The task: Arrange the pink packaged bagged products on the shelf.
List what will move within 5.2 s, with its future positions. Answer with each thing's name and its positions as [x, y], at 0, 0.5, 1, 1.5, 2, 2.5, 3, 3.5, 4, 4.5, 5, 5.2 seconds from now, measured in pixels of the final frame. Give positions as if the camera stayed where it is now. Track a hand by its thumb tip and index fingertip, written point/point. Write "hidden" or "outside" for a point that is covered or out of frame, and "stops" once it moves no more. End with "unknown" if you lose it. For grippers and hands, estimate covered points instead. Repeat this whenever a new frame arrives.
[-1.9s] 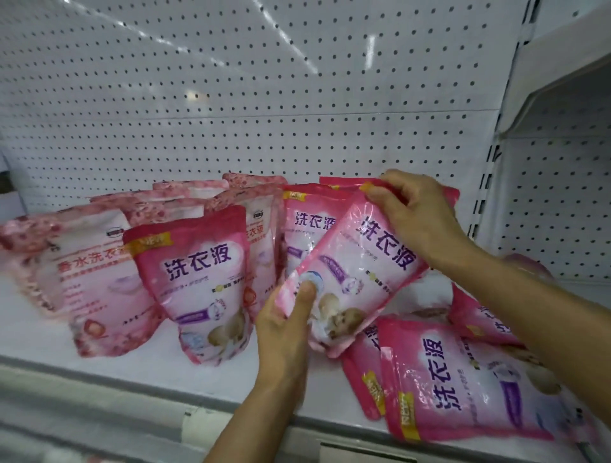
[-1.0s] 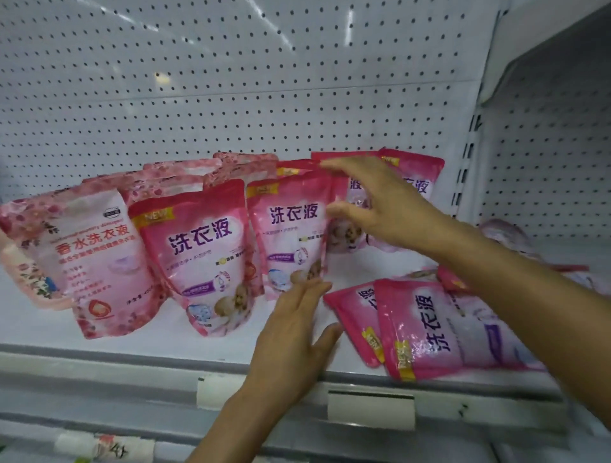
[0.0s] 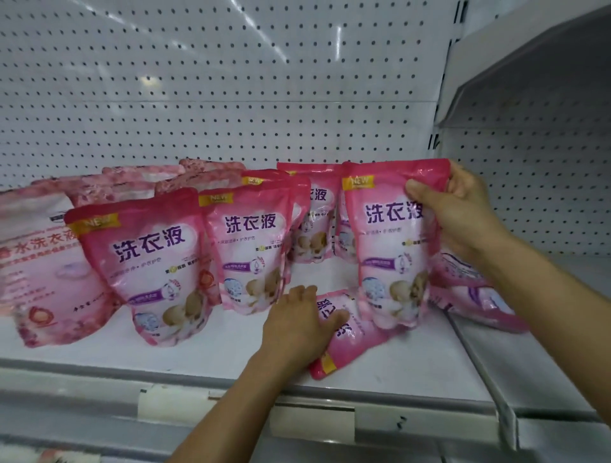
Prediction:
pink laundry detergent pouch: [393, 241] [340, 226] [372, 217] stops
pink laundry detergent pouch: [351, 329] [356, 323] [329, 279] [337, 242] [333, 244] [344, 246] stops
pink laundry detergent pouch: [477, 301] [477, 301] [477, 301] [477, 301] [505, 300] [493, 295] [534, 325] [352, 273] [322, 279] [314, 279] [290, 284] [291, 280]
pink laundry detergent pouch: [451, 267] [451, 267] [451, 267] [451, 267] [451, 267] [451, 267] [451, 267] [453, 273] [448, 276] [434, 272] [433, 267] [418, 261]
left hand: [345, 310]/[316, 285] [359, 321]/[323, 320] [346, 255]/[351, 239] [323, 212]/[312, 160] [331, 233]/[308, 178] [394, 299]/[381, 270] [365, 257]/[380, 260] [248, 202]/[252, 243] [250, 229]/[270, 240] [254, 251]/[262, 244] [259, 270]/[267, 263] [269, 273]/[278, 266]
right hand: [404, 188]/[414, 169] [352, 195]/[359, 183] [337, 289]/[328, 261] [343, 239]/[343, 233] [380, 302]/[397, 286] [419, 266]/[426, 286] [385, 246]/[375, 250] [448, 304]/[443, 285] [459, 305]/[469, 313] [445, 298]/[434, 300] [431, 294]/[423, 296] [444, 234]/[440, 238]

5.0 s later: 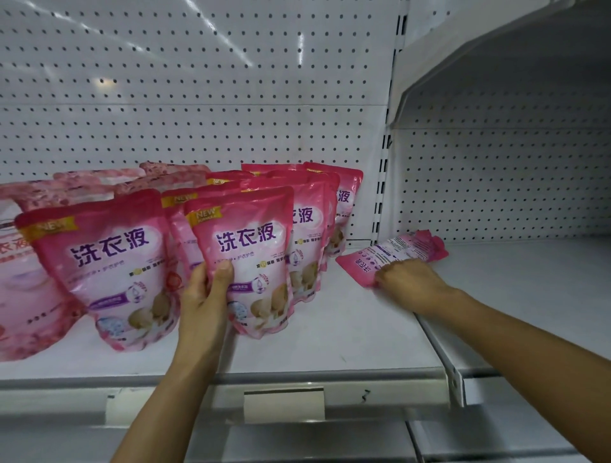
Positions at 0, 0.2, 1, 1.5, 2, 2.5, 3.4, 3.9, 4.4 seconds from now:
pink laundry detergent pouch: [248, 263] [250, 261] [242, 264] [257, 266] [237, 284] outside hidden outside outside
pink laundry detergent pouch: [391, 255] [377, 249] [350, 256] [345, 260] [359, 268] outside outside outside outside
left hand: [227, 266]/[235, 260] [236, 269]/[245, 262] [254, 275]/[246, 266] [281, 283]/[272, 266] [272, 287]/[261, 274] outside unknown
right hand: [391, 280]/[385, 283] [397, 223]/[395, 228] [363, 243]/[371, 233] [323, 278]/[334, 269] [339, 279]/[352, 268] outside outside outside outside

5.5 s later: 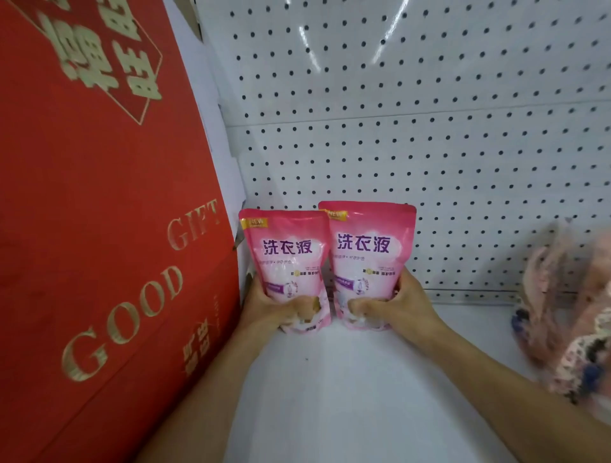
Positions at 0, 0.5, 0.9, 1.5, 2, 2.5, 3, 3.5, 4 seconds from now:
pink laundry detergent pouch: [288, 270] [294, 258] [294, 258] [291, 252] stops
peach floral detergent pouch: [539, 305] [539, 305] [539, 305] [518, 322] [444, 349] [461, 361] outside hidden outside
peach floral detergent pouch: [582, 353] [582, 353] [582, 353] [582, 353] outside outside hidden hidden hidden
left hand: [314, 308]/[290, 272] [319, 309]/[287, 268] [324, 306]/[285, 265] outside/[591, 315] [496, 344]/[494, 348] outside/[555, 425] unknown
right hand: [352, 310]/[365, 273] [348, 298]/[370, 265] [366, 291]/[396, 254] outside outside outside unknown

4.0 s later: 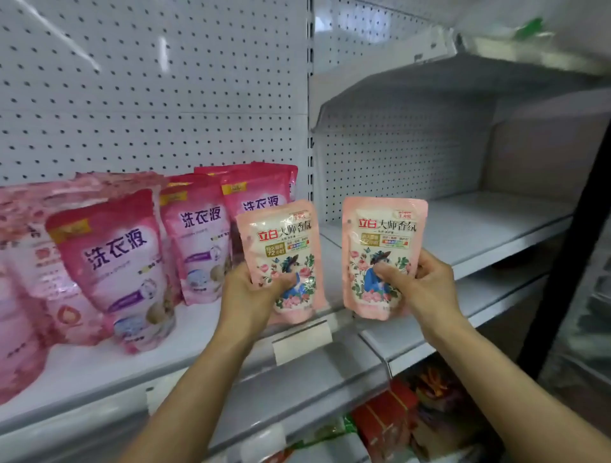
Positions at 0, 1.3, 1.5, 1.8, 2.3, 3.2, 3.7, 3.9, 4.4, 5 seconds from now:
pink laundry detergent pouch: [199, 239] [199, 239] [199, 239] [199, 239] [201, 235] [223, 248] [230, 339] [177, 425] hidden hidden
pink laundry detergent pouch: [258, 194] [258, 194] [258, 194] [258, 194] [266, 226] [291, 233] [358, 307] [339, 368] outside outside
peach floral detergent pouch: [284, 263] [344, 193] [346, 192] [346, 192] [346, 192] [346, 192] [346, 192] [346, 192] hidden hidden
peach floral detergent pouch: [381, 258] [349, 239] [352, 238] [359, 232] [359, 232] [359, 232] [359, 232] [359, 232] hidden hidden
left hand: [295, 278]/[286, 261] [353, 248]/[333, 233] [330, 253]/[305, 240] [258, 269]/[236, 259] [229, 263]/[172, 246] [242, 264]/[226, 254] [270, 365]/[243, 346] [232, 456]/[195, 435] unknown
right hand: [376, 268]/[384, 253] [360, 237]/[359, 224] [363, 235]/[367, 223] [327, 241]/[336, 217] [265, 238]/[280, 222] [286, 253]/[292, 242] [341, 322]/[346, 309] [321, 385]/[328, 365] outside outside

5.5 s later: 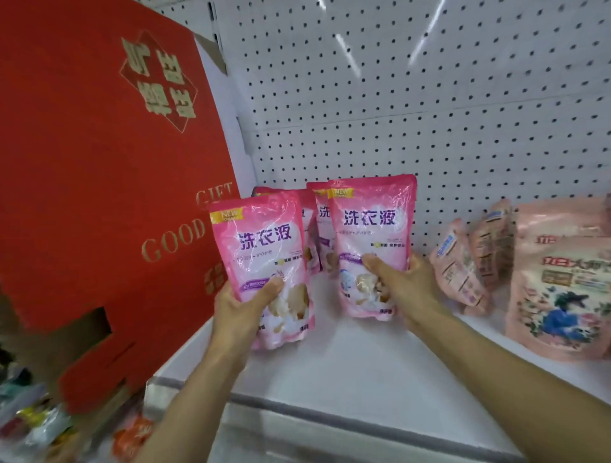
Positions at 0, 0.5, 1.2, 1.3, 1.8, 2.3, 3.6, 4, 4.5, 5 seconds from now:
pink laundry detergent pouch: [265, 267] [301, 262] [292, 249] [290, 244] [292, 243] [283, 239] stops
pink laundry detergent pouch: [370, 246] [363, 259] [393, 233] [389, 233] [389, 232] [393, 217] stops
peach floral detergent pouch: [458, 267] [458, 267] [458, 267] [458, 267] [458, 267] [457, 265] [394, 303] [370, 316] [386, 306] [355, 296]
peach floral detergent pouch: [561, 298] [561, 298] [561, 298] [561, 298] [561, 298] [561, 298] [561, 298] [561, 298] [561, 298] [501, 305]
left hand: [281, 282]/[270, 270] [297, 229]/[288, 209] [282, 209]/[280, 203] [279, 203]/[278, 200] [281, 200]/[269, 170] [463, 271]/[446, 257] [421, 283]/[389, 273] [371, 252]/[361, 262] [322, 213]/[310, 223] [366, 290]/[377, 294]
right hand: [364, 258]/[374, 251] [367, 224]/[370, 221] [399, 205]/[403, 203] [395, 204]/[399, 204] [396, 202]/[396, 180] [529, 213]/[536, 192] [440, 327]/[451, 294] [447, 317]/[442, 334] [404, 334]/[410, 322] [488, 313]/[543, 288]

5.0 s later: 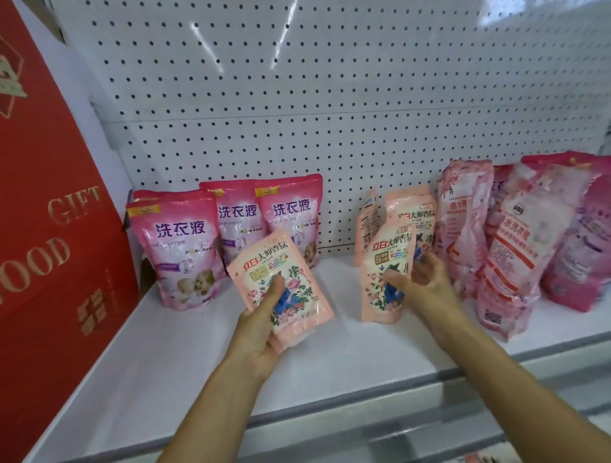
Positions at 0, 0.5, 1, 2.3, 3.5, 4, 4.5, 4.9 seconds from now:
pink laundry detergent pouch: hidden hidden hidden [553, 209] [553, 209] [553, 209] [560, 213] [584, 219]
peach floral detergent pouch: [281, 289] [290, 307] [538, 340] outside outside stops
peach floral detergent pouch: [388, 270] [392, 273] outside outside outside stops
left hand: [290, 282]/[296, 283] [308, 309]/[305, 301] [579, 357]/[545, 330] outside outside outside/[580, 248] [585, 266]/[552, 251] [599, 260]/[564, 247]
right hand: [382, 278]/[409, 252] [372, 288]/[380, 272] outside outside outside outside/[604, 228] [552, 225]/[549, 218] [576, 224]/[570, 221]

